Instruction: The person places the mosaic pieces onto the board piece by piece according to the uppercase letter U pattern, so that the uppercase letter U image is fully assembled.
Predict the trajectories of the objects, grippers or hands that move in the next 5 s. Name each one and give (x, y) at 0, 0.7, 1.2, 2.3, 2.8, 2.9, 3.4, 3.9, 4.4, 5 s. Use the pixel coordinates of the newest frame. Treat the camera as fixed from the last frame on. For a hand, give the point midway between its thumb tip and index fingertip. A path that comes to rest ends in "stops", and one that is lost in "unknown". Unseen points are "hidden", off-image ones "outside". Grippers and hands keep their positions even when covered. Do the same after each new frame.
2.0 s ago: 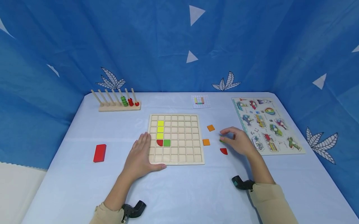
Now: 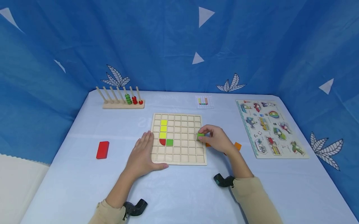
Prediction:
green square tile: (201, 135) (179, 138) (178, 138) (177, 142) stops
right hand: (198, 136) (175, 141) (175, 141) (174, 144) (181, 142) (185, 142) (208, 141) (223, 144) (225, 147) (226, 153)

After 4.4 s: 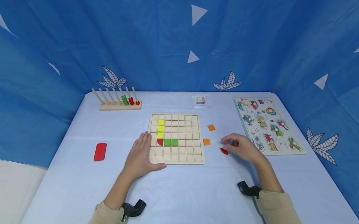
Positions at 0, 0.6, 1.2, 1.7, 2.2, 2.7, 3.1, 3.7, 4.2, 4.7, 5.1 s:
red quarter-circle tile: (224, 151) (224, 150) (224, 150) (224, 148) (218, 143) (198, 140) (184, 141) stops
right hand: (223, 146) (224, 151) (224, 153) (224, 151) (217, 144) (196, 140) (182, 141) (179, 142) (179, 144) (178, 145) (181, 142)

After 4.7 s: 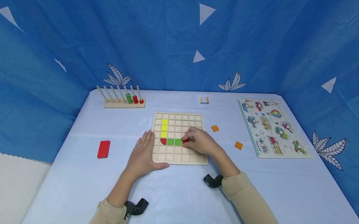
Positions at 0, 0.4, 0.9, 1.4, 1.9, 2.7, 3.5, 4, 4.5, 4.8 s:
orange square tile: (210, 143) (210, 143) (210, 143) (210, 143) (210, 143) (211, 143) (202, 134) (189, 133) (186, 134) (186, 135)
right hand: (182, 145) (184, 142) (201, 133) (212, 135) (211, 138) (210, 144) (201, 135) (188, 134) (184, 135) (184, 136)

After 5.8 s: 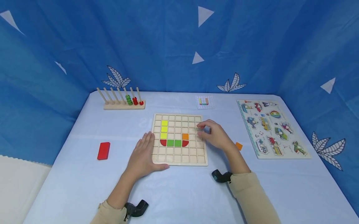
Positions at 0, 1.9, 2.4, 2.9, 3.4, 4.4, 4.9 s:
orange square tile: hidden (216, 129) (199, 129) (188, 129) (185, 128) stops
right hand: (197, 131) (215, 130) (198, 130) (186, 129) (184, 129) (185, 130) (203, 131)

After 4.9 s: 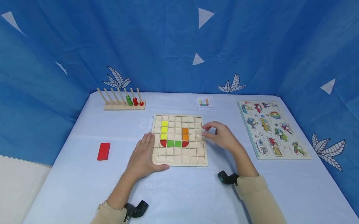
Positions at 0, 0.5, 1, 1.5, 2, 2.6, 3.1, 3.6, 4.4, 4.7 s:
orange square tile: (239, 147) (239, 147) (239, 147) (238, 146) (238, 146) (227, 137) (211, 129) (194, 123) (186, 122) (186, 123)
right hand: (203, 132) (232, 137) (237, 142) (238, 146) (237, 147) (225, 139) (209, 130) (192, 123) (183, 123) (183, 124)

